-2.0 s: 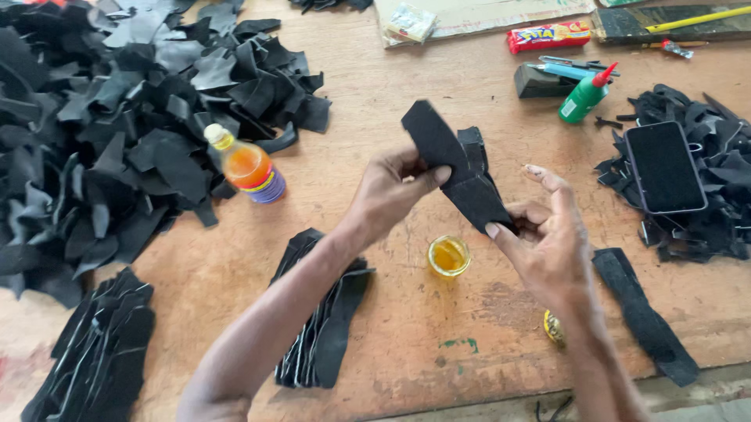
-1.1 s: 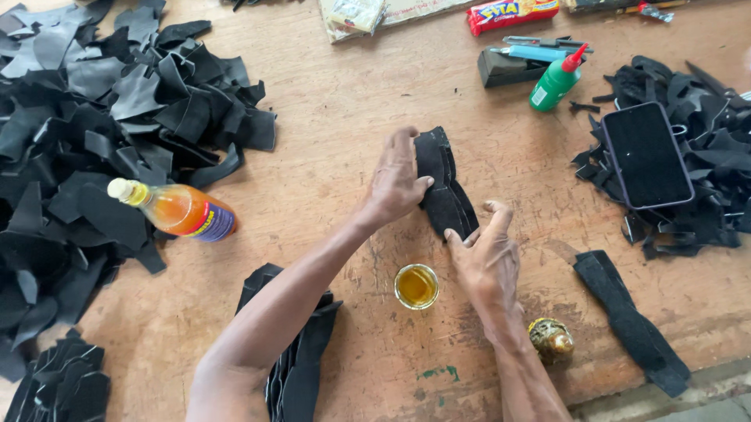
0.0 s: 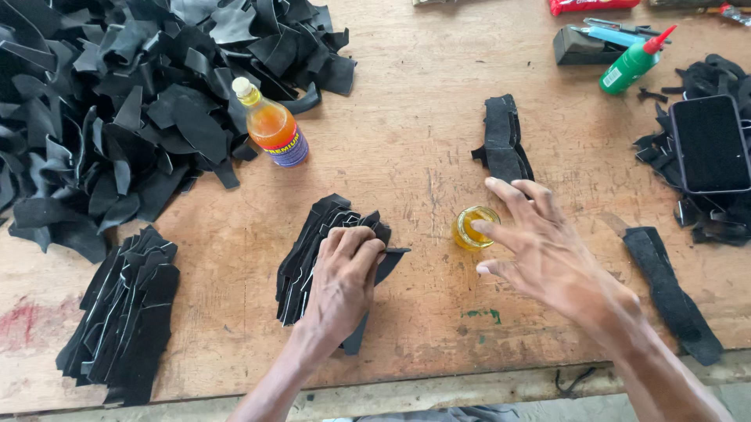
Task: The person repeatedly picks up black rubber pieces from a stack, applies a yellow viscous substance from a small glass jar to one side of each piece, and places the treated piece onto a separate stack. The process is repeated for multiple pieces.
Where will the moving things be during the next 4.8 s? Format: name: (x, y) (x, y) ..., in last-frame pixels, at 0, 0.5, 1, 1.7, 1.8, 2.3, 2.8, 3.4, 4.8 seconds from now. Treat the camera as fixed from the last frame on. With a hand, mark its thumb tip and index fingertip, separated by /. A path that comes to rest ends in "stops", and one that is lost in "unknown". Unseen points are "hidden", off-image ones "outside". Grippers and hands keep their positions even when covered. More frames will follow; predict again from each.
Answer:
black rubber strip: (373, 293) (376, 294) (404, 316) (407, 319) (411, 313) (420, 306) (423, 299) (421, 297) (416, 302)
left hand: (380, 255)/(381, 245) (381, 286)/(378, 259) (405, 283)/(409, 247) (419, 292)/(424, 248) (419, 286)/(424, 243) (423, 275)/(420, 228) (422, 265)/(417, 222) (418, 264)/(420, 226) (424, 275)/(424, 231)
right hand: (483, 272)/(475, 222) (498, 271)/(489, 224) (456, 336)/(459, 269) (449, 328)/(441, 274) (446, 334)/(431, 290) (464, 324)/(428, 300) (476, 315)/(433, 298) (478, 290)/(438, 273) (451, 308)/(433, 277)

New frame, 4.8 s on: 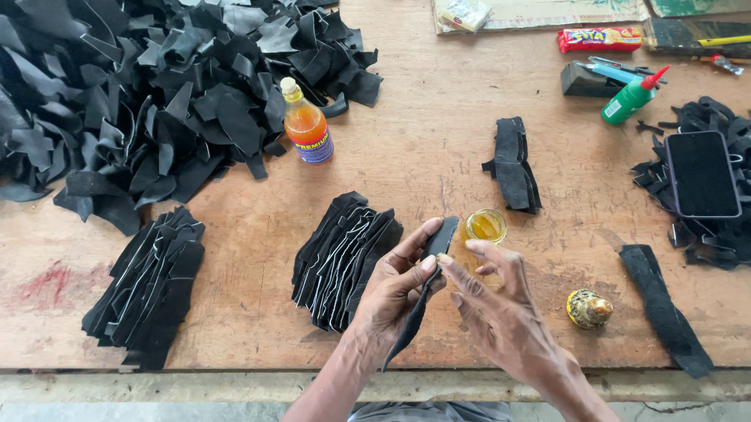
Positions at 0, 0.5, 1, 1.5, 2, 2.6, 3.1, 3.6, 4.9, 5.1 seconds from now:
black rubber strip: (422, 293) (422, 287) (416, 282) (421, 263) (435, 267) (440, 255) (441, 242) (436, 231) stops
left hand: (434, 263)/(435, 226) (427, 258)/(422, 222) (414, 285)/(418, 248) (418, 276)/(422, 242) (429, 290)/(438, 244) (434, 294)/(439, 234) (433, 288)/(435, 225) (432, 279)/(433, 212) (434, 285)/(437, 218) (437, 285)/(439, 216)
right hand: (456, 296)/(443, 261) (443, 329)/(431, 289) (483, 271)/(477, 227) (502, 272)/(499, 236) (455, 342)/(453, 266) (455, 348)/(451, 291) (450, 340)/(452, 278) (453, 330)/(449, 293) (454, 334)/(453, 287) (444, 350)/(428, 316)

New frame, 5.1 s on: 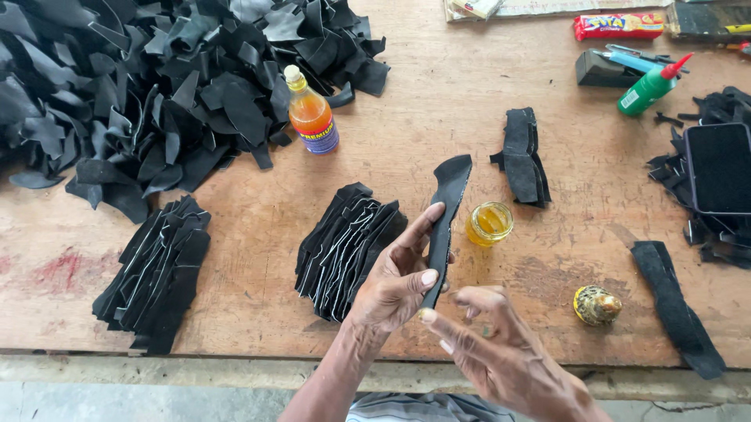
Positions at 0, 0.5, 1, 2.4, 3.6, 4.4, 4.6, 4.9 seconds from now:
black rubber strip: (442, 227) (453, 250) (458, 275) (508, 150) stops
left hand: (439, 278)/(443, 208) (443, 298)/(456, 227) (440, 324)/(460, 251) (501, 128)/(502, 120) (426, 203)/(432, 189) (380, 253)/(397, 225) (386, 249)/(392, 235) (370, 248)/(373, 232)
right hand: (445, 343)/(429, 309) (477, 283)/(468, 242) (506, 245)/(518, 195) (517, 194)/(555, 166) (491, 254)/(537, 166) (472, 285)/(469, 240) (471, 282)/(466, 240) (492, 285)/(483, 244)

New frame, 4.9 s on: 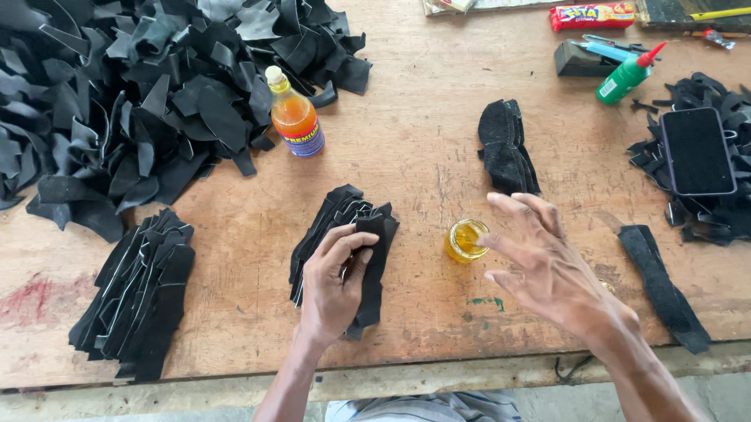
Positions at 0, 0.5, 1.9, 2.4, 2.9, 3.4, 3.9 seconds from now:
black rubber strip: (371, 275) (406, 299) (422, 292) (413, 282) (414, 283) (418, 293) (418, 301)
left hand: (368, 252)/(370, 236) (402, 286)/(408, 232) (419, 283)/(420, 212) (421, 278)/(417, 209) (418, 286)/(419, 216) (416, 298)/(424, 226) (415, 306)/(428, 234)
right hand: (491, 281)/(481, 240) (468, 327)/(478, 249) (442, 316)/(433, 262) (454, 301)/(435, 274) (455, 283)/(432, 260) (453, 295)/(438, 267) (448, 276)/(448, 224)

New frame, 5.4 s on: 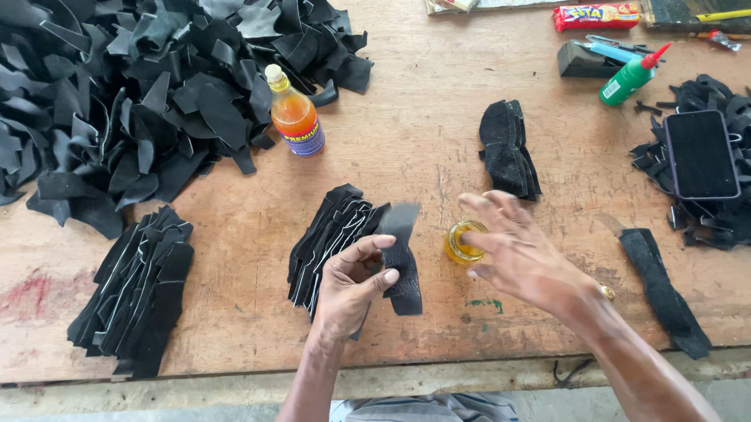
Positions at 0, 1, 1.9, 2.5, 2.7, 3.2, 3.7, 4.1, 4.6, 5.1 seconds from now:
black rubber strip: (400, 258) (422, 256) (421, 245) (414, 236) (414, 236) (412, 237) (417, 243) (423, 253) (415, 244) (417, 253)
left hand: (393, 279)/(389, 245) (413, 303)/(417, 241) (418, 293)/(417, 223) (415, 284)/(410, 215) (414, 283)/(408, 212) (413, 286)/(409, 215) (413, 297)/(413, 222) (414, 309)/(422, 230) (412, 298)/(415, 221) (407, 307)/(417, 232)
right hand: (474, 277)/(470, 244) (451, 357)/(442, 266) (445, 332)/(437, 283) (446, 315)/(433, 288) (444, 316)/(433, 281) (450, 311)/(431, 288) (445, 303)/(426, 275) (442, 298)/(439, 256) (438, 320)/(423, 285) (458, 314)/(469, 270)

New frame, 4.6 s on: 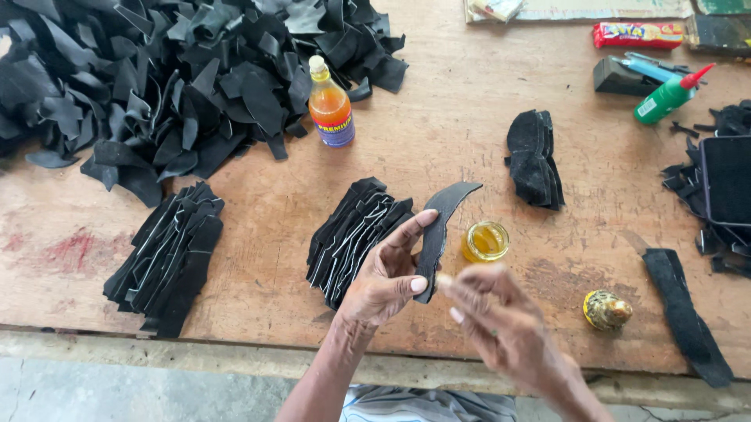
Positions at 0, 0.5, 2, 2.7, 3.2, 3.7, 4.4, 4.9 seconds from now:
black rubber strip: (434, 236) (435, 244) (521, 165) (523, 157) stops
black rubber strip: hidden hidden (380, 267) (380, 267) (392, 261) (403, 243) (407, 279) (416, 310)
left hand: (426, 284)/(435, 214) (421, 293)/(437, 225) (514, 136)/(512, 130) (503, 157)/(504, 144) (381, 244)/(395, 214) (379, 254)/(393, 236) (408, 262)/(410, 232) (416, 299)/(429, 253)
right hand: (449, 314)/(438, 275) (470, 309)/(485, 264) (522, 201)/(557, 179) (540, 236)/(564, 188) (494, 279)/(487, 233) (490, 277)/(486, 245) (537, 289)/(577, 243) (453, 325)/(480, 233)

